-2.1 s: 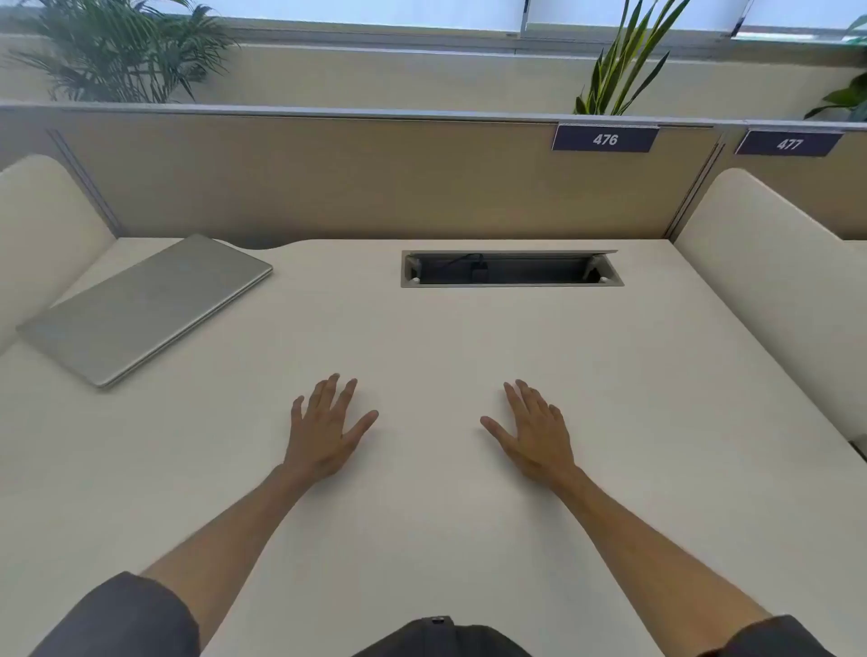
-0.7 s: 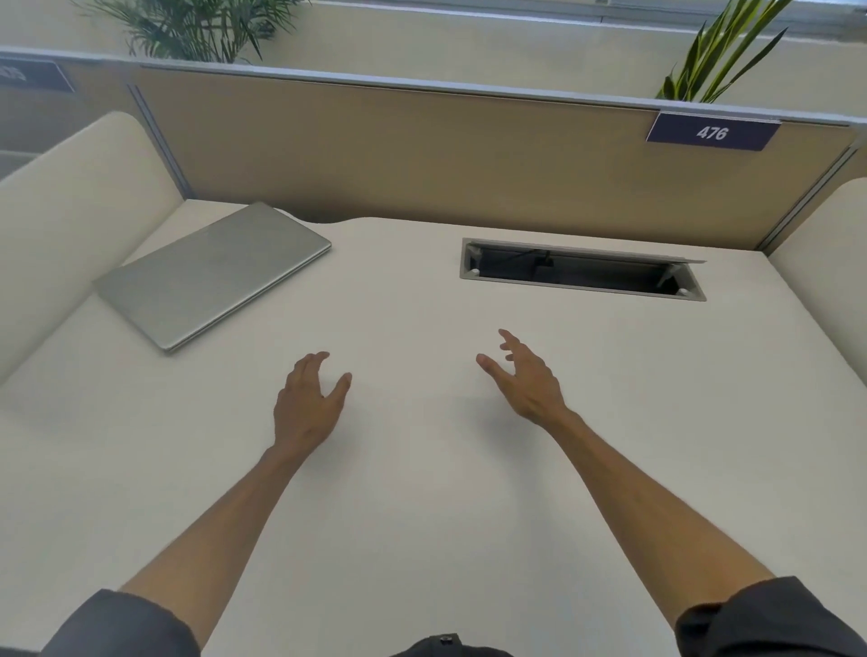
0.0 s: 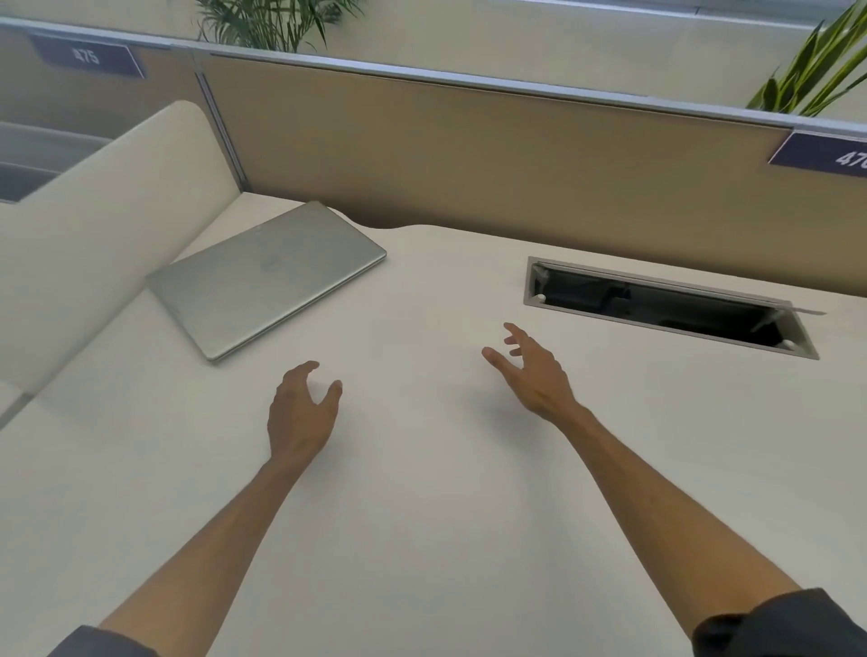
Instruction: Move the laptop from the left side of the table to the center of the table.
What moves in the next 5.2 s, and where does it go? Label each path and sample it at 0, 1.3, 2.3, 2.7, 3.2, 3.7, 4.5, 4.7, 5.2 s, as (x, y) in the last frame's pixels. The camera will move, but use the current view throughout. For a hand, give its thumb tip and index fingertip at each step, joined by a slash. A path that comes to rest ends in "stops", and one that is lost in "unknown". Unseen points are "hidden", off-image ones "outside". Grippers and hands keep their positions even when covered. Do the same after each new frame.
silver Dell laptop: (268, 276) (268, 276) (267, 270) (278, 278) (295, 296) (324, 329) (389, 391) (410, 411) (456, 455)
left hand: (334, 383)/(315, 365) (226, 331)/(192, 326) (216, 302)/(171, 312) (204, 294)/(182, 326) (229, 322)/(200, 346) (254, 361)/(217, 382) (310, 428)/(269, 447) (328, 448)/(284, 465) (368, 492)/(321, 503)
right hand: (486, 347)/(504, 325) (366, 275)/(389, 260) (345, 249)/(376, 249) (357, 248)/(385, 263) (375, 265)/(401, 280) (408, 290)/(429, 307) (489, 355)/(504, 369) (514, 378)/(531, 396) (569, 427)/(590, 452)

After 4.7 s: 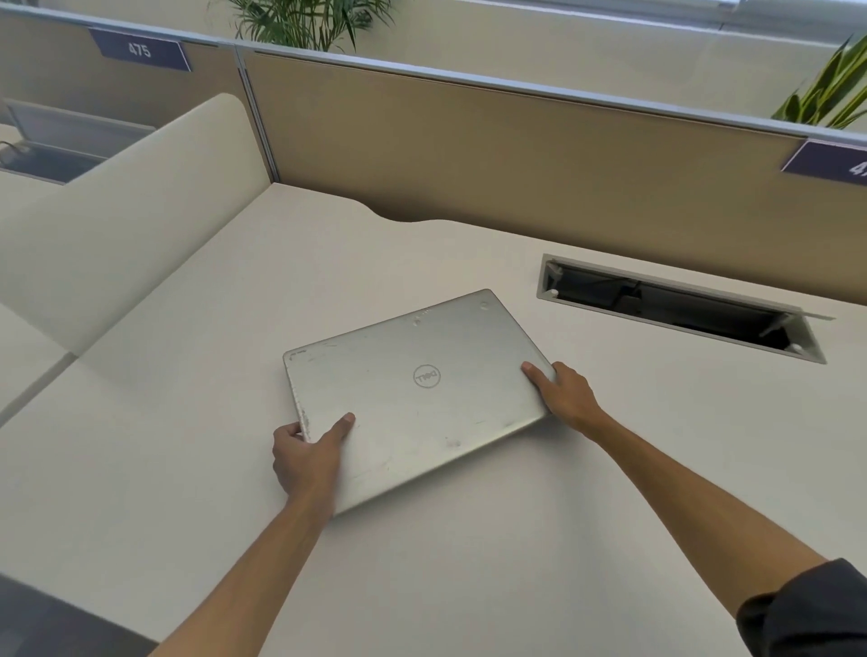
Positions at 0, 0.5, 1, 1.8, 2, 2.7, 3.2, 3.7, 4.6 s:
silver Dell laptop: (425, 387) (469, 432) (497, 462) (496, 468) (496, 466) (493, 468) (508, 461) (525, 450) (531, 451)
left hand: (348, 415)/(306, 430) (384, 457)/(339, 466) (406, 478)/(359, 489) (413, 484)/(355, 499) (412, 482)/(352, 491) (400, 497)/(358, 479) (400, 456)/(384, 435) (417, 433)/(407, 405) (429, 502)/(397, 415)
right hand: (526, 363)/(541, 383) (577, 410)/(596, 437) (611, 442)/(637, 475) (607, 450)/(640, 469) (607, 450)/(627, 440) (591, 458)/(610, 440) (603, 477)/(639, 463) (617, 490)/(655, 484) (591, 550)/(664, 496)

